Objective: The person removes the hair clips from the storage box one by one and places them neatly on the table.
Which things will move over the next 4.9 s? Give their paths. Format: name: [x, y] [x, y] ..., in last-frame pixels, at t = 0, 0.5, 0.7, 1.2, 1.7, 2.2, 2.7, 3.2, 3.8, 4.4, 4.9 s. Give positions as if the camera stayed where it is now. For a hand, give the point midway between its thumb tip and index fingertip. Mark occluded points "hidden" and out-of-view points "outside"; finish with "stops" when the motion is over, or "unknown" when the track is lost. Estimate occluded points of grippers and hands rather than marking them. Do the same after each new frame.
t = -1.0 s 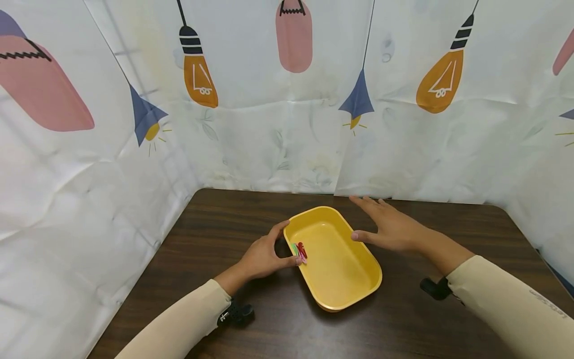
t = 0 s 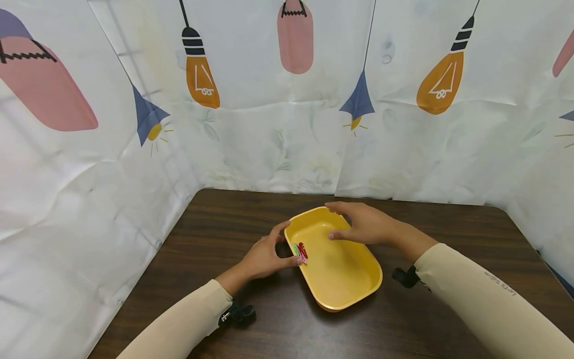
red hair clip: [303, 249] [303, 249] [303, 249] [303, 249] [303, 249] [303, 249] [303, 249] [303, 249] [304, 248] [308, 238] [311, 228]
right hand: [317, 221] [306, 224] [303, 224] [297, 233] [293, 239] [295, 247] [293, 253] [293, 255] [295, 254] [297, 244] [299, 234]

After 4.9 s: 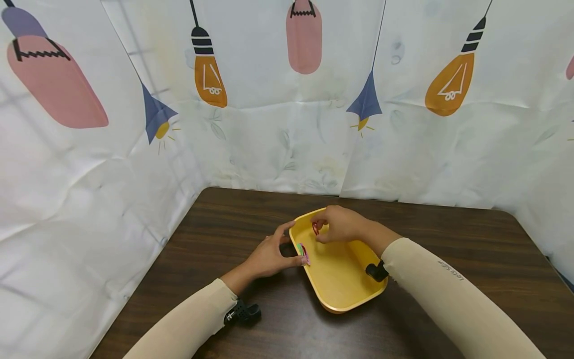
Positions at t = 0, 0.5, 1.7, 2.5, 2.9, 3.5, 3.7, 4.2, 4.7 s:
red hair clip: [316, 228] [328, 221] [370, 221] [394, 230] [400, 236] [399, 243] [397, 245] stops
right hand: [304, 234] [317, 225] [360, 224] [386, 233] [392, 239] [390, 246] stops

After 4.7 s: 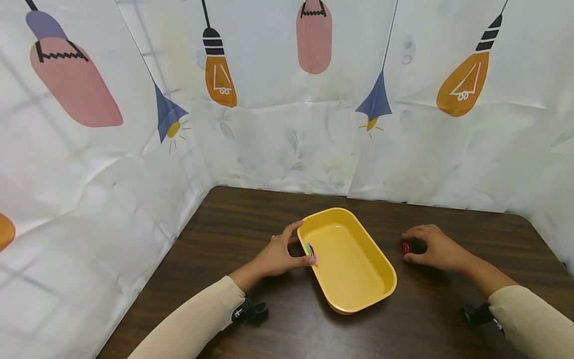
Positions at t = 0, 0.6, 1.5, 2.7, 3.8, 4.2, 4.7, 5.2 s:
right hand: [397, 250] [389, 236] [362, 225] [333, 224] [311, 234] [306, 241] [301, 249] [299, 253]

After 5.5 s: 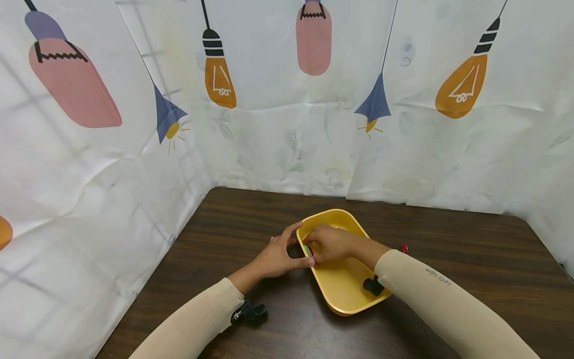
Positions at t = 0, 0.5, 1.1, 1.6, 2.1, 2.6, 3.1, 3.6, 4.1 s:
light green hair clip: [308, 250] [308, 250] [309, 252] [309, 252] [315, 242] [324, 232] [337, 225] [353, 221] [369, 219]
right hand: [298, 256] [298, 256] [301, 260] [299, 259] [304, 246] [314, 234] [328, 228] [343, 223] [360, 223]

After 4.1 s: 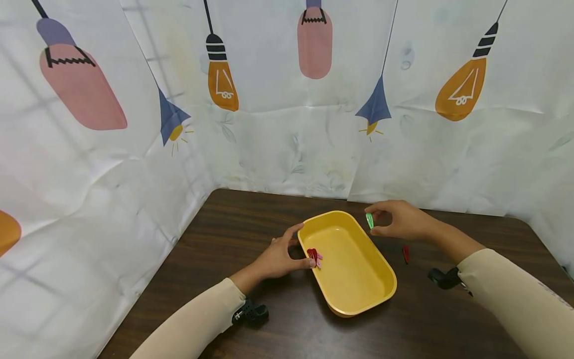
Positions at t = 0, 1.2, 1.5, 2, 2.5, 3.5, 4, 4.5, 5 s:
light green hair clip: [370, 220] [403, 229] [409, 235] [413, 245] [413, 250] stops
right hand: [361, 224] [396, 232] [402, 238] [406, 248] [406, 253] [405, 253] [396, 237] [377, 230] [364, 222]

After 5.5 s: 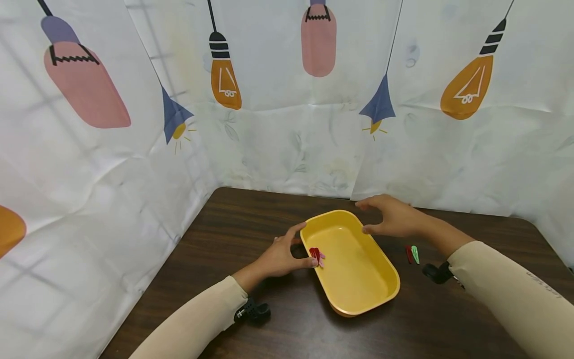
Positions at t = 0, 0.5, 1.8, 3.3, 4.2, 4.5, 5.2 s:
red hair clip: [313, 252] [313, 252] [313, 252] [314, 252] [316, 247] [323, 241] [339, 229]
right hand: [352, 220] [338, 221] [310, 239] [304, 261] [307, 252] [312, 245] [329, 234]

